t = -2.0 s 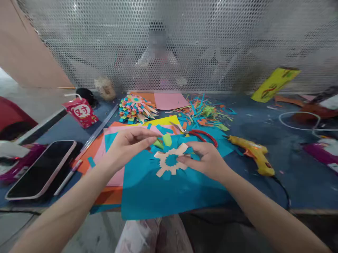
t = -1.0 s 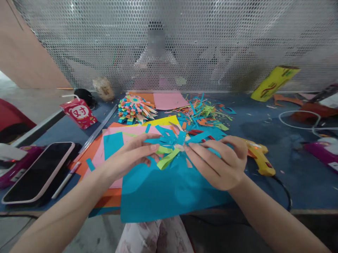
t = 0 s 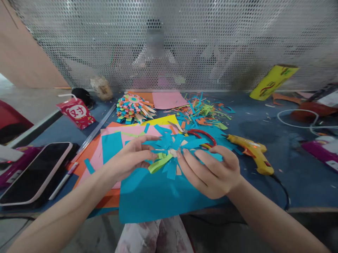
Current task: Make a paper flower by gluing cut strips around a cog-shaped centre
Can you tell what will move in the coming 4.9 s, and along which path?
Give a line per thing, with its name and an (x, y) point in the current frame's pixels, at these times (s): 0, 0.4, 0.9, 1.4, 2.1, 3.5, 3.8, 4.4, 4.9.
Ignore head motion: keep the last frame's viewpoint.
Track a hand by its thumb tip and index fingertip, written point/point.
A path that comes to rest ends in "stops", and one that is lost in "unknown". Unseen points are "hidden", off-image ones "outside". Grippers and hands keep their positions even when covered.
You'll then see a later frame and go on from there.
blue, peach and green paper flower: (171, 153) (171, 152) (172, 150) (175, 144) (158, 133) (157, 133) (153, 123) (145, 116) (153, 129)
left hand: (162, 155)/(161, 139) (164, 151)/(160, 137) (162, 146)/(158, 134) (170, 155)/(161, 142) (157, 138)/(150, 134) (155, 137)/(149, 134) (150, 131)/(143, 128) (144, 125)/(136, 126) (153, 136)/(144, 132)
right hand: (185, 160)/(175, 164) (184, 161)/(174, 165) (183, 156)/(180, 158) (177, 144)/(181, 145) (168, 229)/(157, 207) outside/(153, 250) (188, 162)/(182, 163) (187, 153)/(187, 151) (247, 107)/(247, 106)

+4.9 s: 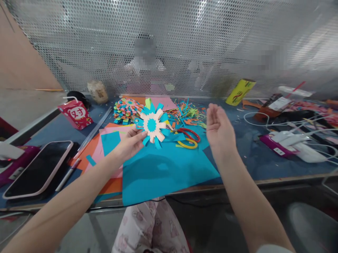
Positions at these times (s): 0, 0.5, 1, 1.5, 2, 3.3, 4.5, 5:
blue, peach and green paper flower: (152, 125) (151, 124) (155, 126) (157, 128) (159, 132) (169, 146) stops
left hand: (151, 130)/(144, 128) (149, 130)/(142, 127) (150, 132)/(146, 127) (152, 133)/(147, 129) (154, 137)/(148, 133) (160, 148)/(158, 144) stops
right hand: (218, 109)/(218, 108) (186, 189)/(175, 190) (183, 176)/(176, 179) (187, 169)/(179, 170) (184, 162)/(181, 163) (177, 130)/(178, 134) (175, 131)/(177, 133) (181, 121)/(179, 131)

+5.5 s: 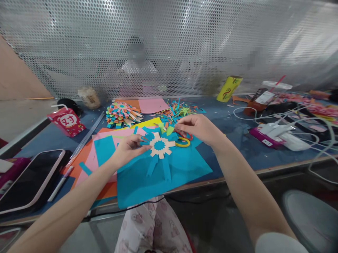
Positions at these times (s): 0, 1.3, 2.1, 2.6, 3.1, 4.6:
blue, peach and green paper flower: (159, 145) (152, 134) (153, 135) (152, 135) (153, 136) (155, 142)
left hand: (151, 148)/(148, 144) (145, 139)/(141, 135) (147, 142)/(141, 137) (147, 141)/(141, 136) (146, 140)/(142, 136) (149, 145)/(146, 142)
right hand: (174, 127)/(175, 132) (185, 136)/(181, 132) (175, 142)/(174, 137) (179, 139)/(174, 143) (186, 131)/(180, 127) (253, 205)/(295, 229)

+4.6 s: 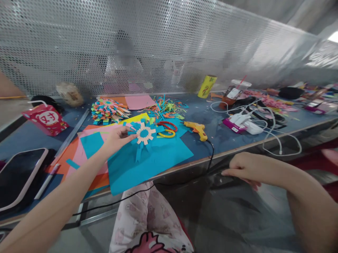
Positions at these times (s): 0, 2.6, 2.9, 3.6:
left hand: (138, 136)/(135, 135) (52, 161)/outside unknown
right hand: (222, 174)/(247, 185) (146, 132)/(143, 126) (146, 134)/(144, 128) (145, 125)/(143, 121)

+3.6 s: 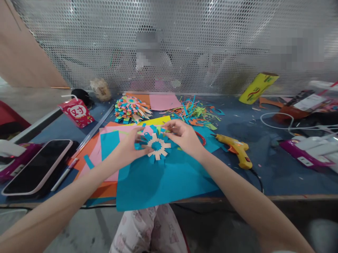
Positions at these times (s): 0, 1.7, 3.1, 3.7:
left hand: (154, 148)/(146, 128) (143, 152)/(154, 149) (142, 168)/(161, 157) (147, 159)/(155, 161)
right hand: (165, 134)/(163, 128) (170, 145)/(167, 126) (165, 143)/(163, 135) (165, 143)/(164, 135)

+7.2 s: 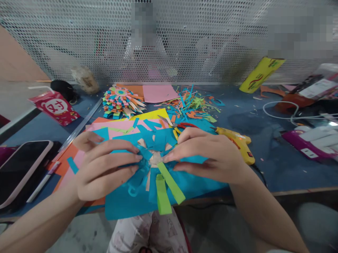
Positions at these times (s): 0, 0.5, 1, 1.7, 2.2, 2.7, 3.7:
blue, peach and green paper flower: (156, 160) (157, 156) (157, 152) (155, 145) (156, 148) (155, 147) (153, 146)
left hand: (123, 166)/(132, 171) (138, 162)/(141, 159) (137, 158)/(140, 157) (137, 153)/(141, 152) (133, 158)/(143, 154) unknown
right hand: (173, 165)/(166, 165) (180, 171)/(164, 168) (173, 164)/(166, 156) (176, 159)/(164, 151) (178, 172)/(177, 179) (188, 151)/(186, 160) (170, 153)/(161, 148)

